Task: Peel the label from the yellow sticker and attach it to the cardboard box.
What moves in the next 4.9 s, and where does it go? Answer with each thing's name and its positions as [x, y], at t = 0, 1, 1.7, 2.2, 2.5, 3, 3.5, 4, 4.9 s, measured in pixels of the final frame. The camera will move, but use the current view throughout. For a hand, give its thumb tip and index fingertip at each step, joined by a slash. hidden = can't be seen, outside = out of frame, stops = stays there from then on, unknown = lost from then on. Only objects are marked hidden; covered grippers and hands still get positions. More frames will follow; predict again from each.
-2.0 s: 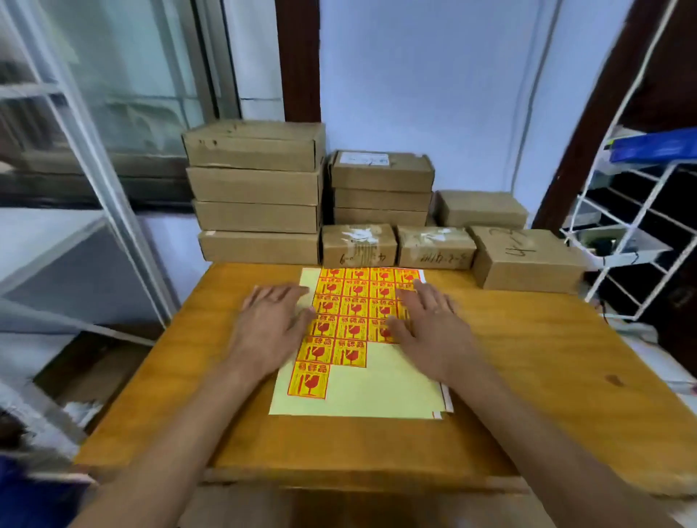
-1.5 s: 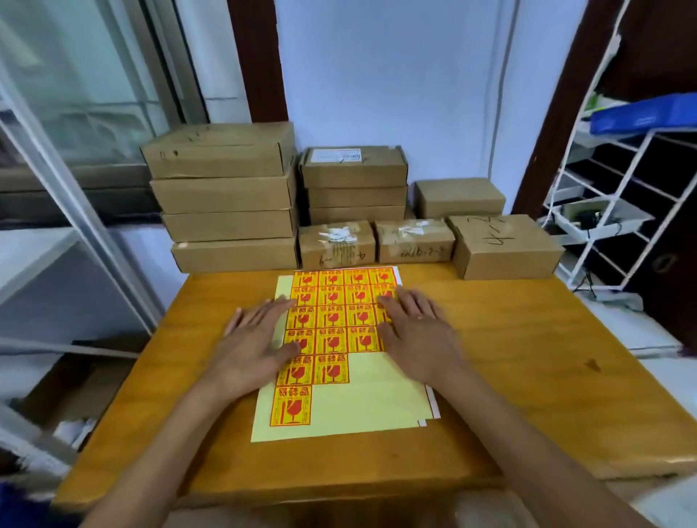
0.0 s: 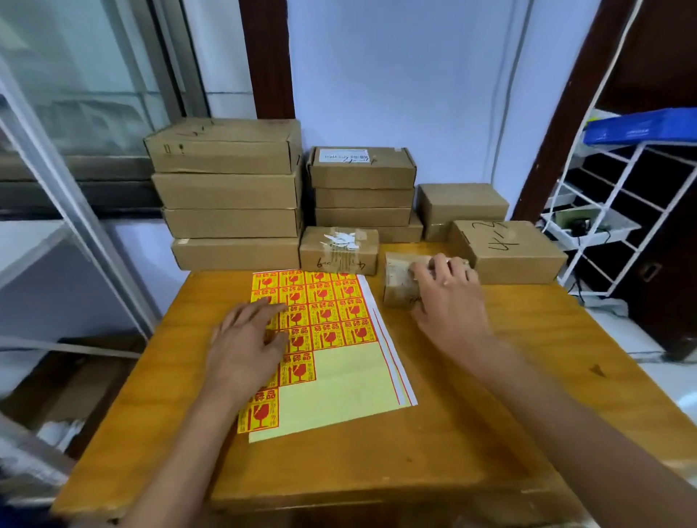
red and yellow fragile label: [359, 331] [359, 331] [351, 320] [353, 319] [355, 322] [360, 323] [398, 264] [457, 237] [422, 253]
left hand: [282, 329]/[282, 301] [349, 334]/[345, 324] [338, 334]/[335, 329] [340, 330]/[333, 330] [343, 334]/[339, 327] [344, 341]/[337, 328] [350, 343]/[348, 314] [375, 328]/[377, 269] [418, 320]/[401, 255]
right hand: [420, 301]/[420, 268] [348, 338]/[348, 323] [352, 328]/[352, 324] [350, 321]/[350, 319] [348, 322]/[350, 320] [350, 317]/[352, 323] [407, 255]/[401, 259] [472, 229]/[465, 230] [424, 241]/[421, 237]

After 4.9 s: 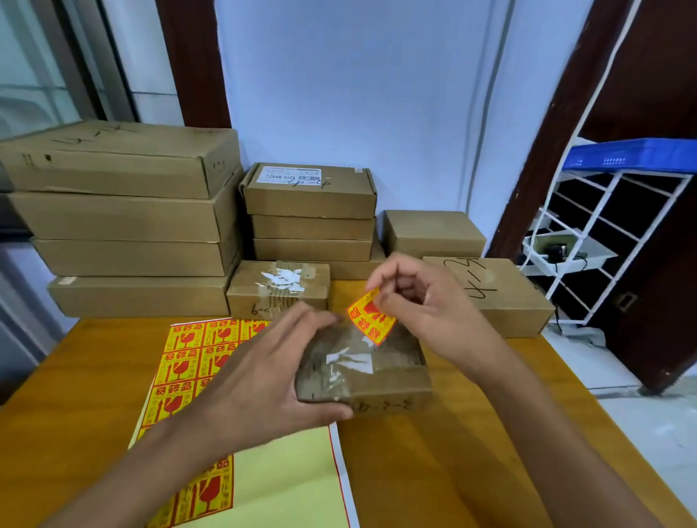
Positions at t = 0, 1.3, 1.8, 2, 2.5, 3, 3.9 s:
small taped cardboard box marked 3-3: [363, 368] [321, 355] [323, 355] stops
red and yellow fragile label: [372, 316] [328, 350] [330, 353] [330, 354] [337, 353] [335, 357] [326, 356]
left hand: [360, 423]/[345, 319] [325, 398]/[310, 318] [325, 396]/[315, 341] [326, 396]/[316, 340] [326, 396]/[319, 340] [318, 366]/[317, 348] [320, 358]/[315, 326]
right hand: [376, 298]/[371, 295] [332, 346]/[351, 365] [333, 350]/[354, 368] [332, 350]/[356, 367] [352, 328]/[375, 340] [346, 331]/[347, 312] [339, 346]/[337, 309]

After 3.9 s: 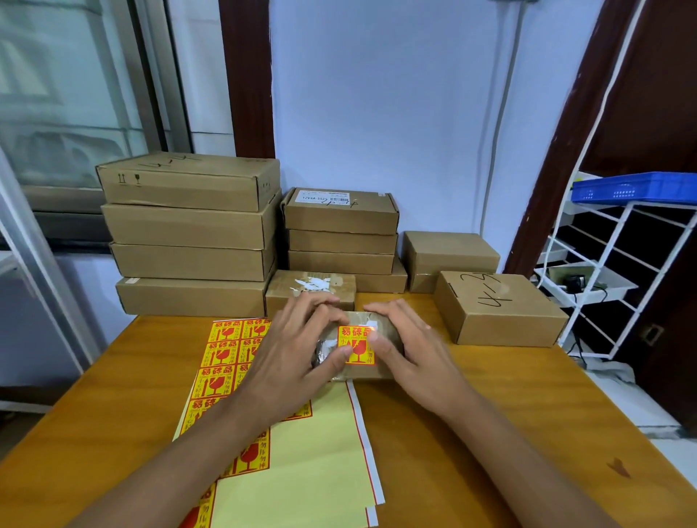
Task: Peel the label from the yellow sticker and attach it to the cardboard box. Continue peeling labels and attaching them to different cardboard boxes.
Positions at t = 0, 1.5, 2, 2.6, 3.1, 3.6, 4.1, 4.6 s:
small taped cardboard box marked 3-3: [357, 346] [357, 346] [358, 345] [359, 350] [416, 313] [387, 305] [399, 303] [399, 303]
small taped cardboard box with torn white label: [310, 291] [310, 291] [310, 291] [310, 291] [310, 291] [310, 291] [302, 291] [292, 286]
red and yellow fragile label: [356, 344] [356, 348] [355, 345] [358, 343] [420, 306] [400, 299] [404, 289] [404, 289]
left hand: [352, 344]/[346, 318] [348, 333]/[343, 319] [361, 359]/[349, 315] [354, 371]/[356, 318] [348, 353]/[344, 290] [313, 330]/[301, 279] [286, 315]/[285, 283] [246, 293]/[242, 267]
right hand: [368, 334]/[366, 306] [373, 319]/[367, 312] [361, 346]/[365, 304] [358, 389]/[363, 303] [421, 341]/[425, 285] [400, 323]/[392, 278] [309, 316]/[309, 266] [302, 319]/[313, 261]

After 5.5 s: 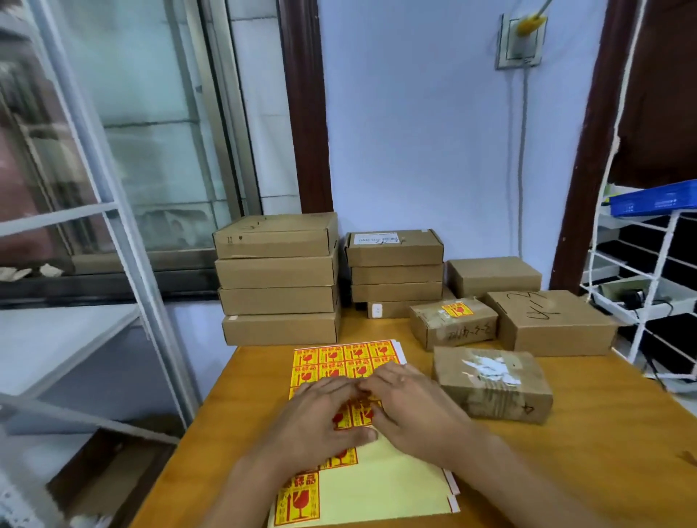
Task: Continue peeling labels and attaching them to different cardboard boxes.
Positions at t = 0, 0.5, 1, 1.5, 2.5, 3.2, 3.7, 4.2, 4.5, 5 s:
yellow sticker sheets: [356, 422] [357, 415] [361, 419] [363, 420] [361, 402] stops
small taped cardboard box with torn white label: [492, 383] [492, 383] [492, 383] [492, 383] [492, 383] [517, 364] [502, 346] stops
red and yellow fragile label: [366, 412] [367, 403] [378, 411] [373, 396] [366, 378] [506, 332] [496, 345] [492, 350] stops
left hand: [378, 429]/[373, 384] [373, 424]/[363, 387] [380, 435]/[368, 395] [380, 446]/[365, 366] [369, 374]/[378, 381] [508, 368]/[479, 316] [504, 385]/[477, 321] stops
right hand: [369, 400]/[358, 384] [372, 407]/[372, 398] [359, 417]/[358, 408] [369, 386]/[371, 394] [372, 367]/[380, 380] [511, 329]/[517, 340] [503, 336]/[505, 354] [498, 346]/[506, 354] [499, 347]/[510, 355] [502, 338]/[518, 332]

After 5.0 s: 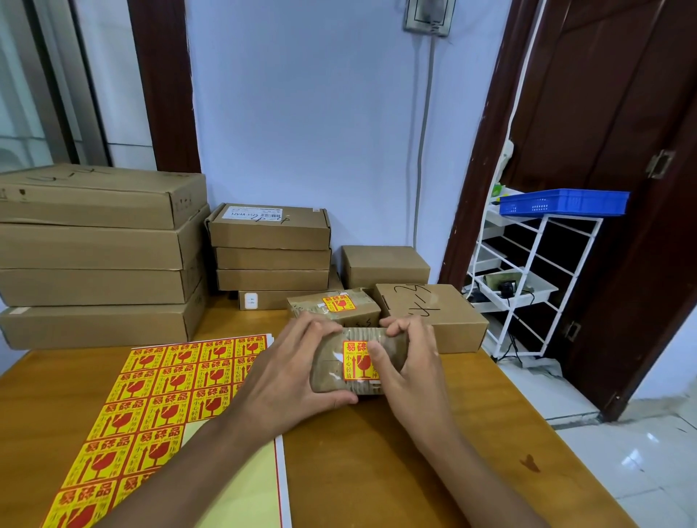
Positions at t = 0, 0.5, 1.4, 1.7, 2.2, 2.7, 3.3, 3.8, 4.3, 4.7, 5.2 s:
yellow sticker sheets: [178, 429] [178, 429] [178, 429] [178, 429] [178, 429] [178, 429] [178, 429] [178, 429] [178, 429] [178, 429] [185, 472]
small taped cardboard box with torn white label: [358, 360] [359, 360] [349, 365] [349, 363] [348, 363] [342, 357] [225, 303] [232, 319] stops
cardboard box marked 4-3: [432, 314] [432, 314] [432, 314] [432, 314] [432, 314] [432, 314] [432, 314] [432, 314] [437, 317] [443, 360] [382, 389]
red and yellow fragile label: [360, 360] [361, 360] [354, 364] [351, 363] [349, 362] [351, 357] [236, 293] [239, 305] stops
left hand: [362, 402]/[344, 325] [359, 396]/[366, 339] [351, 372]/[353, 341] [348, 367]/[346, 338] [344, 361]/[344, 339] [289, 301]/[284, 285] [160, 353]/[165, 328] [184, 365]/[184, 336] [199, 376]/[216, 352] [199, 391]/[218, 370] [218, 424]/[232, 370]
right hand: [371, 343]/[389, 336] [376, 338]/[385, 322] [356, 360]/[365, 325] [362, 351]/[368, 323] [356, 352]/[365, 323] [344, 398]/[363, 309] [227, 321]/[238, 262] [278, 335]/[278, 287] [336, 311]/[351, 269] [407, 397]/[420, 333] [286, 455]/[288, 384]

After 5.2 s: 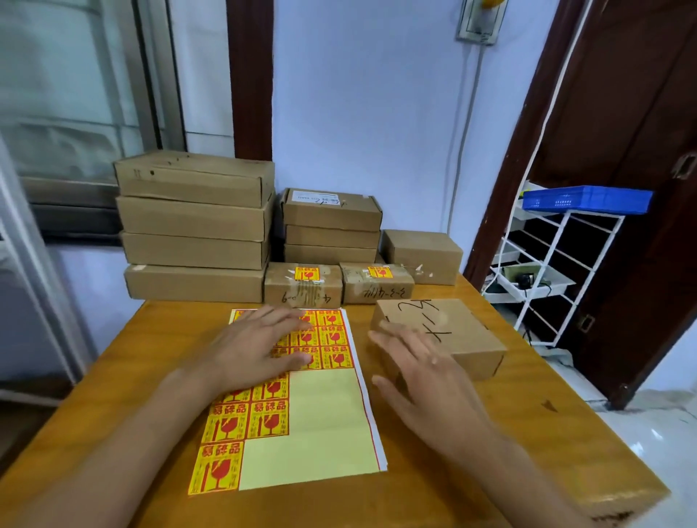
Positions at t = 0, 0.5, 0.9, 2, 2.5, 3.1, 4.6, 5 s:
yellow sticker sheets: [291, 386] [268, 390] [272, 381] [276, 388] [289, 370] stops
red and yellow fragile label: [337, 357] [321, 357] [321, 358] [364, 294] [426, 298] [437, 318] [433, 324] [433, 324]
left hand: [314, 355]/[312, 321] [311, 377]/[311, 331] [314, 379]/[315, 343] [321, 377]/[326, 328] [415, 294]/[419, 308] [459, 340]/[417, 292] [457, 346]/[440, 310] [457, 347]/[439, 311]
right hand: [371, 375]/[367, 328] [304, 364]/[308, 347] [312, 357]/[314, 363] [373, 289]/[373, 299] [444, 296]/[457, 293] [451, 301]/[455, 316] [444, 311]/[454, 323] [442, 312]/[451, 321]

